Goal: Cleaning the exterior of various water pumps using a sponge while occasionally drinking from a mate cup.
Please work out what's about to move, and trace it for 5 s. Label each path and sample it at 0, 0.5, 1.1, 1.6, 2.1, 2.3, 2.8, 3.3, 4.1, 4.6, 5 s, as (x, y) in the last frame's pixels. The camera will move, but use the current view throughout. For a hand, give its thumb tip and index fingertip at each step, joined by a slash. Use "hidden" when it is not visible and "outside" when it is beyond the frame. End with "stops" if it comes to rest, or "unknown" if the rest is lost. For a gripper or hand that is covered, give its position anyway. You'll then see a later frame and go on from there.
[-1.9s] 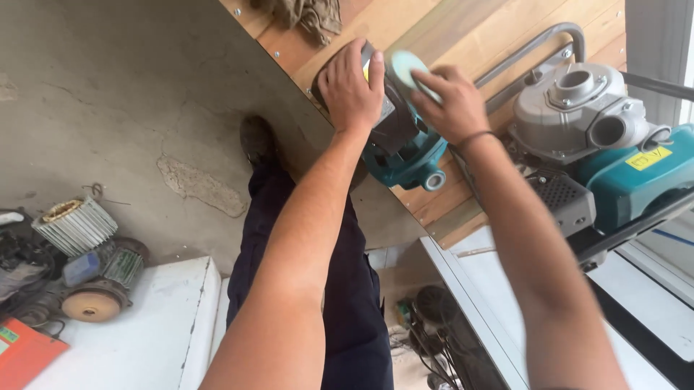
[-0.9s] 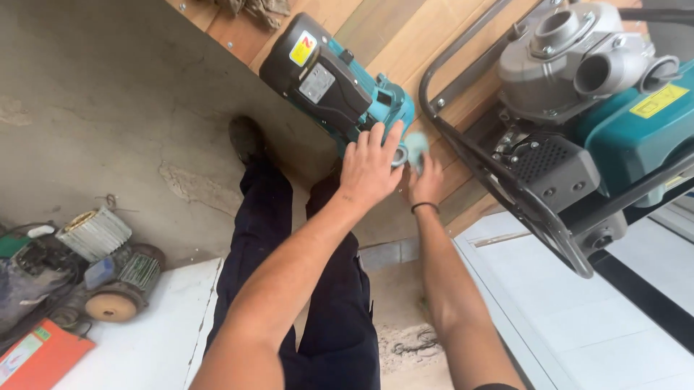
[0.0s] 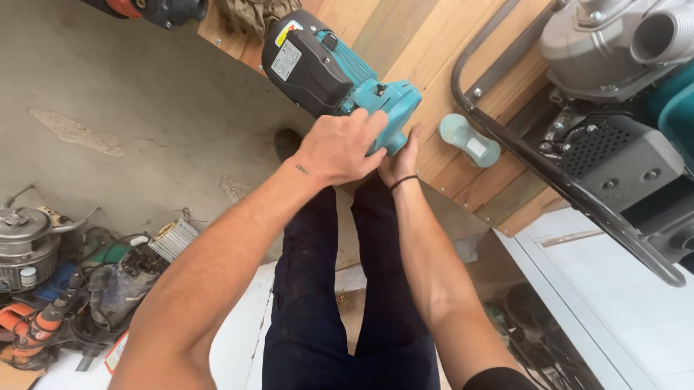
teal and black water pump: (338, 85) (377, 109) (412, 114) (389, 98) (389, 98) (384, 95) (384, 95) (384, 95) (384, 95) (384, 95) (392, 108)
pale green scrub brush: (470, 141) (470, 141) (470, 141) (466, 142) (459, 144) (462, 148) (322, 112) (355, 154) (278, 217) (527, 189) (463, 88)
left hand: (381, 149)/(373, 132) (389, 130)/(378, 118) (372, 73)/(367, 70) (340, 59)/(333, 55) (311, 57)/(320, 40) (287, 125)/(289, 111) (269, 180)/(275, 180) (285, 151)/(294, 149) (278, 141)/(289, 141) (263, 125)/(264, 116) (390, 48)/(382, 31)
right hand: (425, 118)/(379, 111) (441, 131)/(400, 126) (478, 147)/(454, 130) (465, 151)/(483, 124) (452, 145)/(469, 138) (471, 148)/(485, 120) (357, 148)/(327, 127) (403, 190)/(354, 186) (285, 227)/(332, 176) (499, 199)/(537, 177) (466, 92)/(479, 71)

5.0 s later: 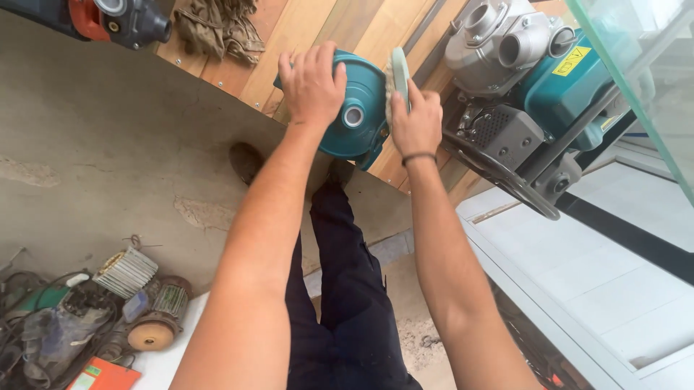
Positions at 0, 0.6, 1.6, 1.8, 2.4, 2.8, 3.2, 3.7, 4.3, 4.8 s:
pale green scrub brush: (398, 85) (400, 38) (420, 70) (417, 70) (438, 49) (438, 63) (430, 78) (444, 72) (350, 187) (367, 154)
right hand: (398, 90)/(405, 76) (400, 47)/(410, 15) (407, 57)/(442, 31) (417, 53)/(434, 32) (430, 43)/(476, 5) (431, 63)/(485, 30) (427, 71)/(466, 42) (437, 66)/(492, 51) (346, 199)/(364, 169) (357, 155)/(399, 158)

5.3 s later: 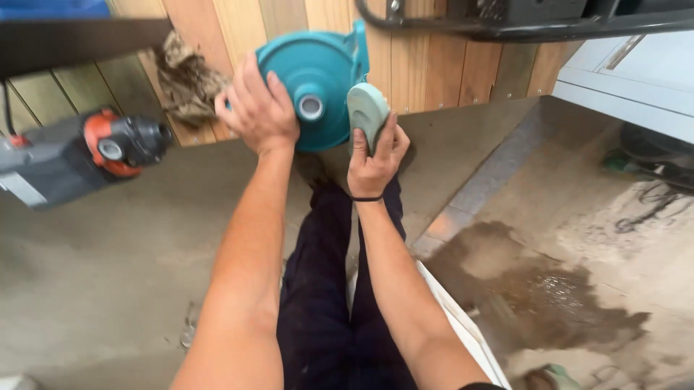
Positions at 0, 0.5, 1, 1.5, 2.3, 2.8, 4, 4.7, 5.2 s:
teal and black water pump: (306, 90) (310, 92) (300, 90) (303, 83) (308, 89) (351, 96) (302, 95) (320, 109) (310, 73)
pale green scrub brush: (368, 114) (378, 168) outside (355, 120) (336, 142) (328, 168) (328, 104) (328, 70) (314, 81)
left hand: (270, 74)/(251, 53) (268, 80)/(253, 57) (262, 71)/(247, 47) (252, 69)/(240, 44) (255, 74)/(250, 44) (338, 71)/(342, 43) (279, 41)/(258, 34) (302, 97)/(280, 90) (275, 54)/(274, 72)
right hand: (361, 132)/(394, 117) (393, 164)/(395, 152) outside (361, 126)/(355, 112) (344, 138)/(343, 135) (323, 158)/(317, 151) (328, 126)/(334, 100) (335, 81)/(327, 67) (312, 88)/(317, 75)

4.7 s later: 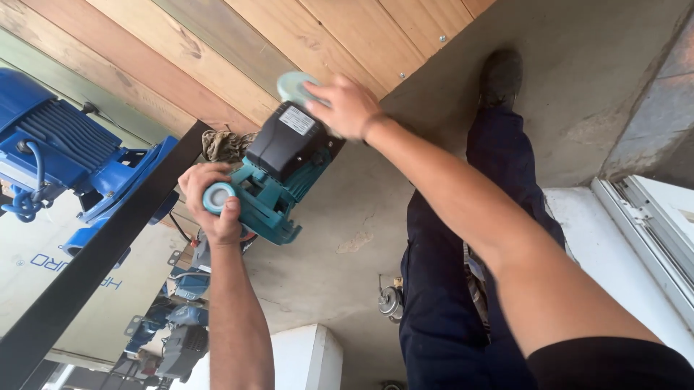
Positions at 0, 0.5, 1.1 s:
teal and black water pump: (276, 173) (251, 143) (241, 100)
pale green scrub brush: (300, 91) (305, 102) (327, 214)
left hand: (231, 197)/(232, 184) (188, 176)/(220, 170) (155, 27)/(197, 69)
right hand: (308, 101)/(304, 83) (307, 112)/(307, 91) (343, 231)/(332, 202)

